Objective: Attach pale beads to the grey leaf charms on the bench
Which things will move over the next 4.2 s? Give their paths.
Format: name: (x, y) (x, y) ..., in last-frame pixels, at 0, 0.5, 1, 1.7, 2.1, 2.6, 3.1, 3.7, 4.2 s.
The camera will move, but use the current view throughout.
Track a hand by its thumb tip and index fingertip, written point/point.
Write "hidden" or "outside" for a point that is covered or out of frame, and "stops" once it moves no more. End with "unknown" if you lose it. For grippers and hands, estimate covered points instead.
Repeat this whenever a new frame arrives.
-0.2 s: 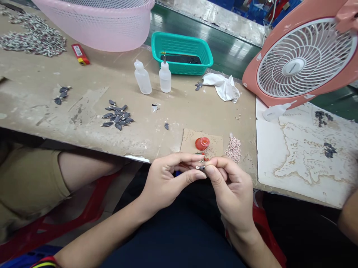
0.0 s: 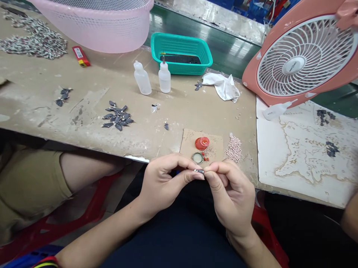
grey leaf charm: (200, 171) (191, 156) hidden hidden hidden hidden hidden hidden hidden
small pale bead: hidden hidden hidden hidden (244, 165) (228, 167) (209, 170) (215, 154) (210, 145)
left hand: (203, 172)/(200, 174) (187, 158)/(187, 156) unknown
right hand: (207, 173)/(204, 173) (218, 170)/(215, 162) (244, 154)/(240, 153) (248, 155)/(245, 157) (250, 165)/(242, 167) (217, 180)/(217, 175) (214, 173)/(212, 169) (218, 155)/(217, 158) (213, 143)/(212, 147)

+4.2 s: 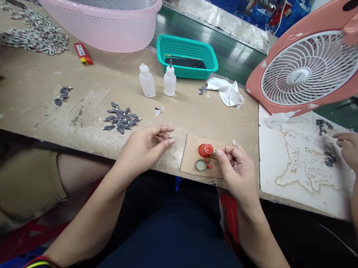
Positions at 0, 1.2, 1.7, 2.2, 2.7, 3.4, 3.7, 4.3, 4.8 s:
grey leaf charm: (170, 136) (172, 147) (187, 156) (212, 182) (202, 171) (218, 188) (217, 188) (216, 188) (213, 187)
small pale bead: (215, 153) (220, 154) (224, 167) (230, 184) (228, 186) (225, 189) (220, 189) hidden hidden
left hand: (174, 140)/(173, 133) (176, 151)/(171, 149) (187, 158)/(184, 153) (212, 186)/(210, 180) (203, 176)/(202, 171) (218, 192)/(216, 184) (219, 192)/(217, 185) (218, 192)/(216, 186) (216, 191)/(216, 187)
right hand: (218, 152)/(216, 155) (225, 155)/(224, 158) (225, 165)/(225, 169) (234, 182)/(230, 186) (224, 177)/(224, 179) (229, 190)/(228, 193) (224, 190)/(223, 192) (222, 190)/(220, 194) (218, 187)/(216, 192)

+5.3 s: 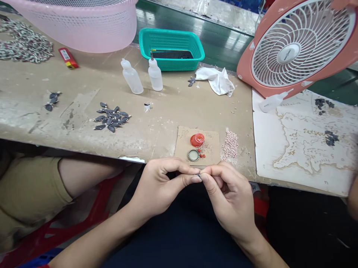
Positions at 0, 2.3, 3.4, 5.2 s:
handful of grey leaf charms: (331, 138) (323, 130) (248, 199) (160, 134)
left hand: (200, 178)/(202, 178) (254, 176)/(253, 174) (256, 182)/(254, 192) (108, 101)/(111, 98)
right hand: (204, 175)/(201, 180) (309, 125)/(314, 122) (247, 201)/(245, 201) (242, 149)/(240, 147)

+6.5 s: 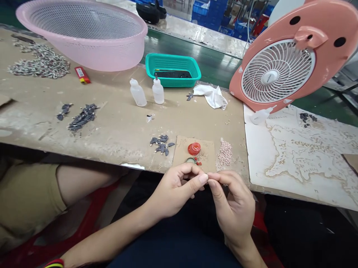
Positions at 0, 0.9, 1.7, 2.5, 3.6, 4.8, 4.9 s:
grey leaf charm: hidden (159, 146) (151, 153) (153, 152) (164, 157) (193, 179) (193, 180)
small pale bead: hidden hidden (201, 149) (198, 149) (204, 149) (195, 178) (195, 179)
left hand: (209, 176)/(204, 184) (157, 148)/(154, 147) (148, 154)/(150, 150) (149, 153)/(152, 148) (159, 158)/(161, 152) (190, 184)/(194, 167) (190, 184)/(194, 167)
right hand: (211, 182)/(208, 179) (226, 155)/(220, 159) (205, 148)/(203, 151) (201, 148)/(201, 150) (205, 149)/(204, 152) (200, 180)/(196, 181) (199, 180)/(195, 181)

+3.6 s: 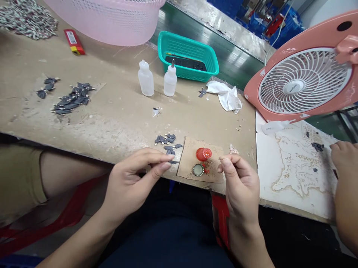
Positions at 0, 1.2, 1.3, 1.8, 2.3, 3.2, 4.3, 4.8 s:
grey leaf charm: (174, 162) (211, 197) (211, 198) (207, 201) (155, 138) (121, 111) stops
small pale bead: (220, 159) (214, 196) (213, 197) hidden hidden hidden hidden hidden
small pale bead: hidden hidden hidden hidden hidden hidden (228, 199) (216, 194)
left hand: (168, 164)/(174, 159) (208, 202)/(222, 188) (207, 202)/(222, 189) (205, 203)/(221, 186) (150, 142)/(153, 126) (154, 166)/(133, 176) (232, 200)/(225, 206) (216, 192)/(212, 209)
right hand: (223, 160)/(219, 162) (218, 198)/(215, 201) (217, 198)/(215, 200) (213, 202)/(209, 205) (223, 184)/(218, 174) (239, 177)/(238, 175) (227, 202)/(228, 199) (219, 200)/(217, 194)

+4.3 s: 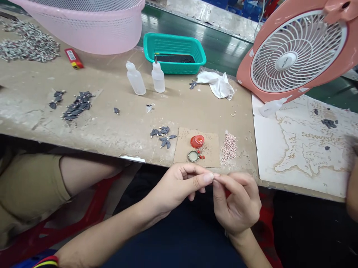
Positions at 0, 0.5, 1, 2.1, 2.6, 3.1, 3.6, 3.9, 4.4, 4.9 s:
grey leaf charm: hidden hidden hidden (161, 145) (164, 150) (189, 164) (194, 171) stops
small pale bead: (215, 176) (203, 174) (199, 167) (202, 141) (204, 142) (205, 161) (197, 169) (197, 170) hidden hidden
left hand: (216, 176)/(213, 184) (201, 170)/(200, 187) (187, 164)/(185, 172) (158, 147)/(161, 146) (161, 151)/(164, 141) (186, 164)/(190, 158) (192, 173)/(195, 170) (193, 175)/(197, 172) (193, 174)/(196, 170) (191, 176)/(196, 174)
right hand: (216, 181)/(214, 176) (208, 179)/(203, 173) (204, 166)/(202, 171) (205, 140)/(205, 144) (206, 140)/(208, 144) (208, 159)/(206, 163) (201, 170)/(199, 174) (201, 172)/(199, 176) (200, 173)/(197, 175) (198, 172)/(196, 177)

